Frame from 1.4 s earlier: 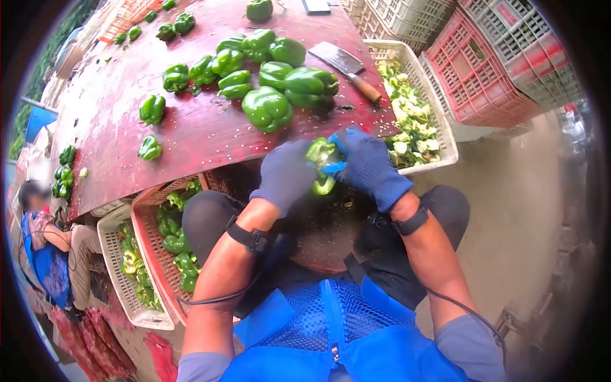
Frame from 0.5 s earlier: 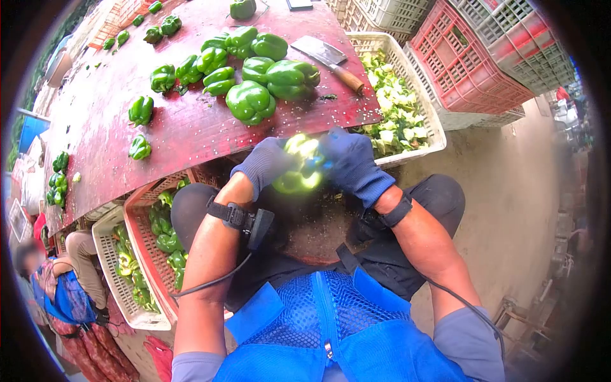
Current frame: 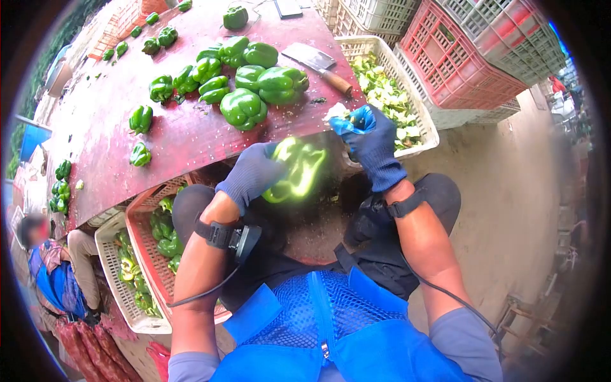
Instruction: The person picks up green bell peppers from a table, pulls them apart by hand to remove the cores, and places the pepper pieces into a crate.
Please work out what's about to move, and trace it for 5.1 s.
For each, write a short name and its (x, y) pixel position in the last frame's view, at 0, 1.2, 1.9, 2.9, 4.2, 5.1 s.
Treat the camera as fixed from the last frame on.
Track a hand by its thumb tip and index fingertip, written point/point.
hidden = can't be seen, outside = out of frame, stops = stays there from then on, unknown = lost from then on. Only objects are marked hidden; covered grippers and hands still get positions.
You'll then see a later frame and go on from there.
round green bell pepper: (243, 109) (244, 108) (257, 129) (256, 127) (241, 132) (251, 157)
left hand: (283, 170)/(289, 162) (241, 98)/(214, 94) (247, 114)/(241, 116) (246, 137)/(241, 111) (176, 172)/(171, 143) (207, 165)/(189, 135)
right hand: (334, 119)/(350, 123) (307, 129)/(319, 114) (251, 145)/(260, 113) (257, 132)/(260, 120) (247, 127)/(243, 119) (251, 156)/(248, 137)

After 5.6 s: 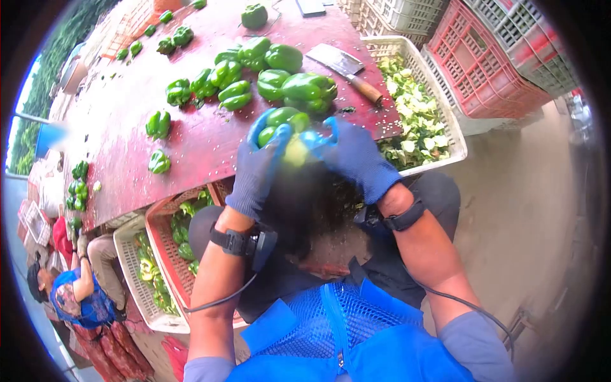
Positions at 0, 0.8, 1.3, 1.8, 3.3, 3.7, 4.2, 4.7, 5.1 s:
round green bell pepper: (288, 134) (300, 145) (299, 143) (297, 145) (297, 154) (292, 154) (191, 176) hidden hidden
left hand: (290, 131)/(287, 119) (319, 154)/(291, 137) (312, 153)/(291, 137) (307, 153)/(294, 138) (287, 152)/(291, 132) (283, 154)/(288, 131) (179, 181)/(185, 163) (178, 248)/(163, 239) (346, 171)/(337, 154)
right hand: (306, 144)/(326, 131) (300, 163)/(306, 144) (302, 160)/(308, 137) (298, 154)/(307, 138) (312, 153)/(312, 130) (329, 141)/(320, 132) (409, 102)/(386, 102) (408, 113)/(367, 117) (345, 158)/(340, 135)

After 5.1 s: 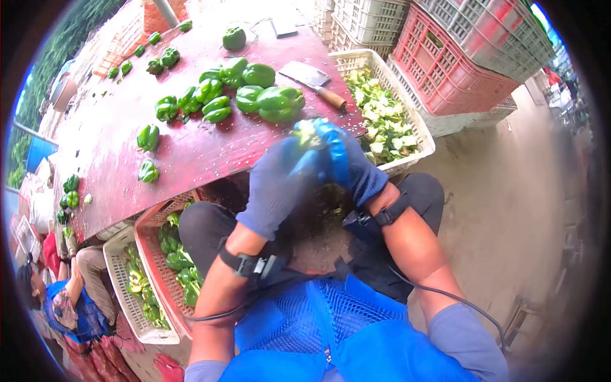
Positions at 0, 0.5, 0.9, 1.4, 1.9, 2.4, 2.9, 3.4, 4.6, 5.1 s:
large green bell pepper: (281, 104) (281, 104) (281, 104) (281, 104) (281, 104) (281, 104) (274, 111) (274, 121) (263, 133) (257, 127)
left hand: (307, 158)/(300, 145) (322, 145)/(319, 144) (327, 148)/(327, 147) (325, 150)/(321, 148) (322, 149)/(322, 146) (159, 200)/(162, 197) (199, 136)/(198, 138) (269, 108)/(264, 118) (261, 136)/(252, 117) (243, 123)/(238, 115)
right hand: (307, 149)/(302, 130) (330, 136)/(328, 135) (332, 132)/(327, 137) (326, 133)/(333, 129) (358, 115)/(364, 117) (298, 109)/(321, 86) (275, 129)/(287, 99) (278, 122)/(289, 102) (262, 121)/(260, 121) (274, 109)/(273, 105)

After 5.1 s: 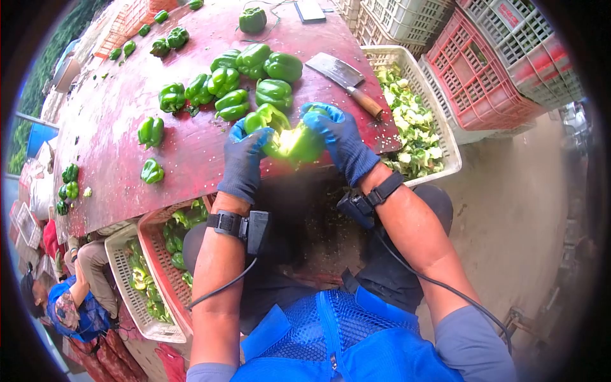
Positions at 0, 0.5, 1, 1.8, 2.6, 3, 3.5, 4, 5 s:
large green bell pepper: (284, 135) (273, 121) (239, 127) (293, 125) (281, 126) (294, 122) (320, 129) (271, 125) (311, 150)
left hand: (267, 130)/(261, 117) (237, 125)/(244, 108) (219, 126)/(222, 116) (308, 139)/(281, 105) (287, 127)/(281, 108) (269, 119)/(274, 99) (307, 127)/(304, 107) (260, 123)/(254, 105) (304, 131)/(291, 117)
right hand: (307, 117)/(304, 110) (338, 96)/(319, 94) (310, 118)/(304, 111) (299, 141)/(297, 125) (305, 129)/(304, 116) (333, 112)/(325, 106) (357, 119)/(362, 106) (354, 108)/(371, 106) (328, 133)/(324, 121)

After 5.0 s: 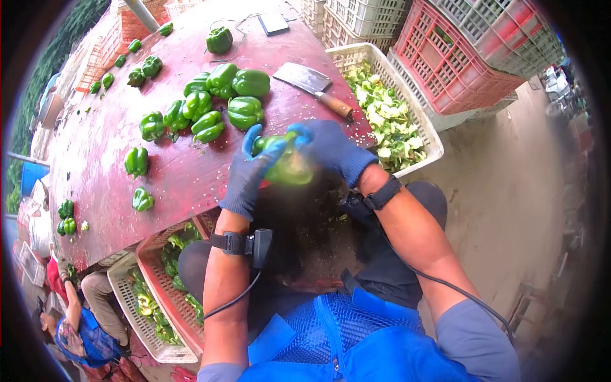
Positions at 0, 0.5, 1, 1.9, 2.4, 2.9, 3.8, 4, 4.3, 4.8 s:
large green bell pepper: (284, 159) (285, 156) (283, 153) (293, 154) (288, 155) (287, 151) (286, 152) (282, 154) (277, 156) (164, 223)
left hand: (274, 143)/(262, 130) (284, 150)/(262, 133) (280, 146)/(266, 134) (297, 147)/(276, 141) (291, 146)/(274, 143) (289, 150)/(272, 143) (280, 147)/(268, 142) (270, 148)/(264, 143) (266, 150)/(269, 142) (152, 227)/(147, 215)
right hand: (299, 141)/(294, 130) (295, 153)/(300, 133) (297, 151)/(307, 129) (300, 150)/(307, 145) (297, 145)/(304, 140) (295, 138)/(311, 127) (298, 143)/(306, 134) (303, 143)/(304, 134) (324, 131)/(316, 121) (383, 112)/(390, 107)

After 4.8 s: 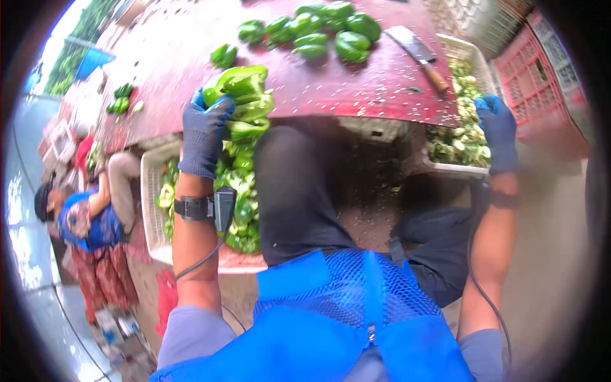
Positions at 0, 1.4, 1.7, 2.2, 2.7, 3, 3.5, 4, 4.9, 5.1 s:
left hand: (229, 98)/(226, 88) (244, 220)/(230, 220) (228, 204)/(219, 203) (249, 211)/(236, 207) (278, 211)/(268, 205) (283, 207)/(279, 204) (234, 228)/(219, 230) (248, 225)/(231, 230) (218, 163)/(202, 160) (222, 162)/(209, 161)
right hand: (477, 101)/(483, 101) (402, 99)/(404, 92) (401, 100)/(403, 92) (403, 109)/(404, 102) (381, 107)/(382, 99) (378, 102)/(376, 93) (366, 100)/(364, 91) (366, 100)/(365, 95) (352, 95)/(360, 92) (354, 95)/(360, 93)

